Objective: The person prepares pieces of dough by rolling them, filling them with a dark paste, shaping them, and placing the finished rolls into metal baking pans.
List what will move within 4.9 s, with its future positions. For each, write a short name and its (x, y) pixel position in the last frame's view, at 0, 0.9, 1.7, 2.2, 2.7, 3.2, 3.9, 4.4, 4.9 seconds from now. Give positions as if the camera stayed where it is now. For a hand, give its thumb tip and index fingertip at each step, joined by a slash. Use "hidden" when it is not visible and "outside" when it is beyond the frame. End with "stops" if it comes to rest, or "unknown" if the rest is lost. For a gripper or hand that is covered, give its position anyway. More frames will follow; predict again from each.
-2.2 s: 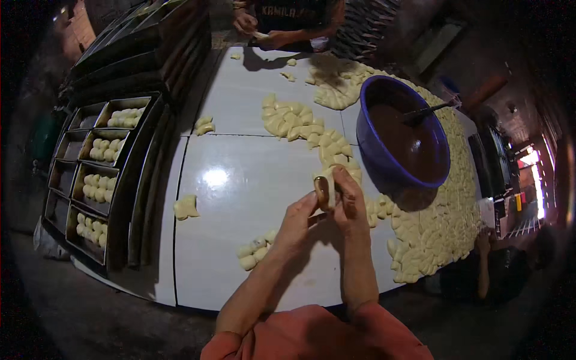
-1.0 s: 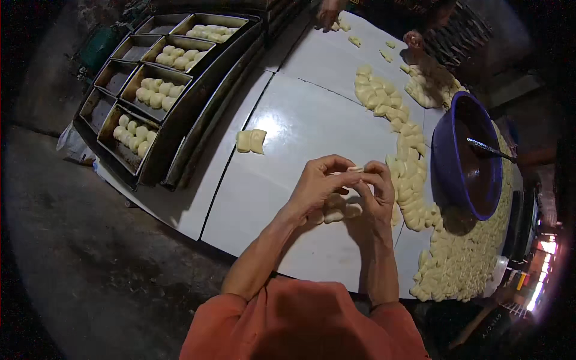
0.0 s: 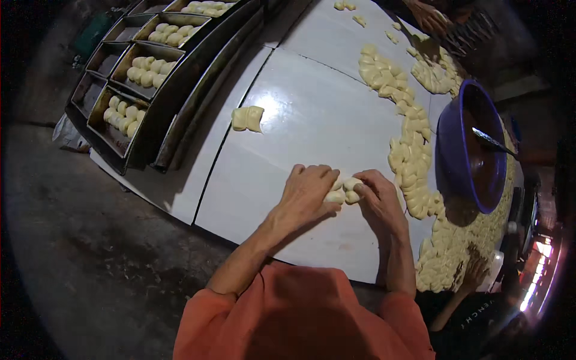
filled dough roll: (352, 184) (330, 183) hidden hidden hidden hidden hidden hidden hidden
bunch of dough rolls: (334, 192) (311, 195) (149, 192) (99, 96) (99, 101) (101, 101) (92, 94) stops
left hand: (341, 208)/(338, 173) (310, 217)/(310, 173) (172, 209)/(172, 178) (100, 102)/(109, 84) (100, 108)/(108, 88) (101, 104)/(105, 86) (64, 111)/(65, 100) (204, 252)/(222, 233) (394, 219)/(392, 208)
right hand: (360, 191)/(360, 176) (326, 210)/(328, 173) (201, 202)/(205, 168) (105, 103)/(114, 91) (108, 109)/(111, 94) (111, 111)/(113, 98) (230, 93)/(238, 86) (361, 233)/(359, 231) (415, 206)/(424, 215)

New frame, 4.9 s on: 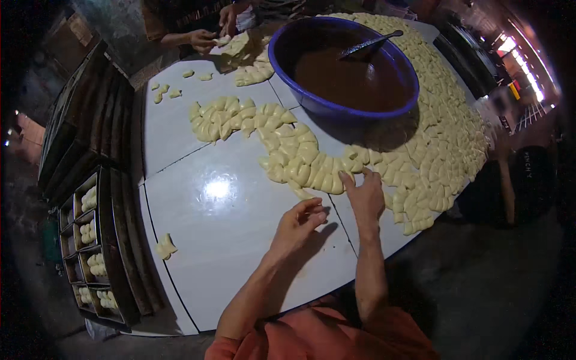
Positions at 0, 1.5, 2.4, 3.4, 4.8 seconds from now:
clump of dough pieces: (362, 162) (241, 268) (188, 269) (202, 265) (202, 265)
small dough piece: hidden hidden (220, 245) (224, 239) (350, 91)
left hand: (324, 215)/(320, 203) (244, 282)/(237, 254) (212, 256)/(208, 246) (222, 245)/(220, 234) (243, 243)/(242, 232)
right hand: (344, 176)/(365, 171) (264, 266)/(267, 261) (222, 248)/(220, 237) (218, 242)/(219, 236) (346, 91)/(348, 92)

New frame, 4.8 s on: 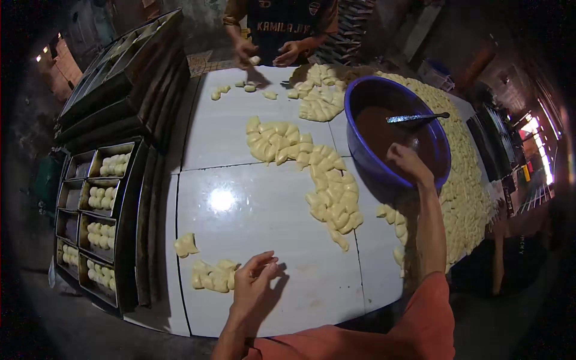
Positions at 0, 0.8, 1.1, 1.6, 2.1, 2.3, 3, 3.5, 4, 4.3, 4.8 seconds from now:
small dough piece: (392, 155) (377, 173) (297, 227) (252, 236) (253, 241) (259, 251) (259, 262) (275, 275) hidden hidden hidden
small dough piece: hidden hidden hidden hidden hidden hidden hidden hidden (233, 278) (236, 277) (259, 285)
left hand: (273, 265)/(272, 254) (307, 246)/(311, 237) (280, 235)/(300, 234) (246, 244)/(245, 235) (245, 246)/(249, 239) (249, 252)/(253, 244) (257, 261)/(263, 259) (232, 271)/(234, 263) (228, 278)/(213, 259) (229, 277)/(232, 264) (226, 269)/(226, 256)
right hand: (390, 155)/(390, 155) (382, 154)/(381, 155) (301, 208)/(296, 209) (252, 247)/(252, 240) (254, 257)/(248, 247) (253, 248)/(256, 244) (261, 256)/(262, 261) (278, 278)/(279, 272) (233, 268)/(236, 250) (237, 284)/(245, 270) (273, 286)/(276, 268)

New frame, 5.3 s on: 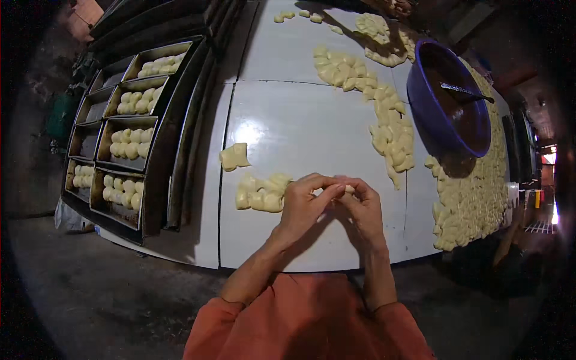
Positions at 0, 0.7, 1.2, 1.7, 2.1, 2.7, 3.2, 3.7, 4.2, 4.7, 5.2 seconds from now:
small dough piece: (347, 188) (401, 158) (437, 117) (447, 117) (356, 159) (310, 169) (318, 171) (321, 183) hidden hidden hidden
small dough piece: hidden hidden hidden hidden hidden hidden hidden hidden (282, 180) (292, 177) (325, 175)
left hand: (337, 189)/(338, 181) (404, 178)/(389, 143) (358, 169)/(354, 160) (390, 161)/(387, 156) (340, 165)/(347, 166) (308, 164)/(310, 159) (311, 169)/(316, 163) (318, 173)/(320, 174) (261, 199)/(246, 182) (289, 195)/(270, 159) (282, 187)/(282, 173)
right hand: (338, 194)/(336, 180) (415, 147)/(406, 140) (433, 119)/(433, 115) (445, 101)/(442, 103) (367, 149)/(361, 144) (312, 172)/(312, 167) (326, 168)/(323, 161) (324, 185)/(326, 176) (316, 185)/(319, 171) (290, 184)/(285, 167) (321, 181)/(320, 174)

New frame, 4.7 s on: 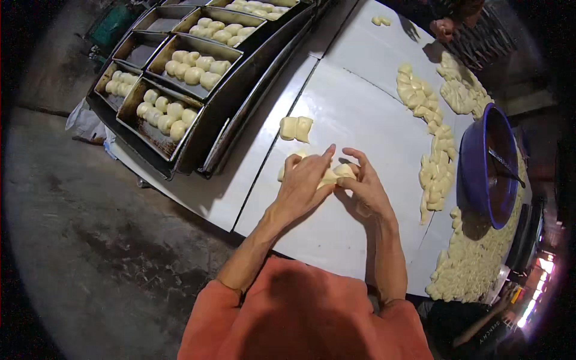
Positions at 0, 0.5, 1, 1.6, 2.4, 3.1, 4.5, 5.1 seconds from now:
small dough piece: (344, 172) (380, 184) (387, 177) (431, 202) (473, 174) (431, 177) (392, 195) (382, 214)
left hand: (334, 187)/(332, 146) (328, 177)/(334, 164) (382, 182)/(379, 175) (437, 218)/(434, 183) (410, 205)/(407, 194) (421, 171)/(424, 174) (387, 193)/(393, 190) (380, 196)/(380, 192)
right hand: (341, 178)/(340, 160) (376, 188)/(375, 181) (387, 179)/(385, 163) (449, 200)/(445, 192) (468, 174)/(466, 172) (444, 173)/(440, 162) (393, 183)/(397, 190) (382, 222)/(388, 210)

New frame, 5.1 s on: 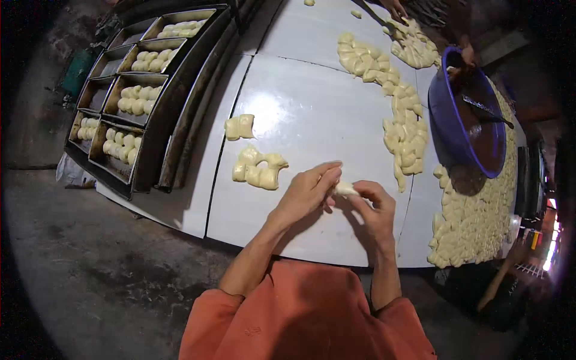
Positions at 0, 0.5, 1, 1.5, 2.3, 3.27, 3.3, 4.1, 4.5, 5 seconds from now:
small dough piece: hidden (279, 162) (294, 169) (296, 176) (340, 176) (458, 123) (456, 124) (417, 143) (361, 144) (353, 151)
left hand: (337, 172)/(341, 169) (240, 170)/(237, 160) (266, 184)/(255, 157) (286, 188)/(283, 165) (329, 183)/(328, 167) (381, 170)/(379, 155) (379, 169)/(378, 154) (404, 134)/(410, 142) (358, 143)/(359, 139) (350, 140)/(352, 141)
right hand: (349, 199)/(352, 185) (354, 189)/(356, 180) (284, 182)/(288, 174) (287, 177)/(289, 176) (343, 174)/(343, 168) (463, 117)/(461, 115) (457, 117)/(456, 116) (435, 131)/(426, 121) (359, 155)/(364, 143) (351, 164)/(354, 148)

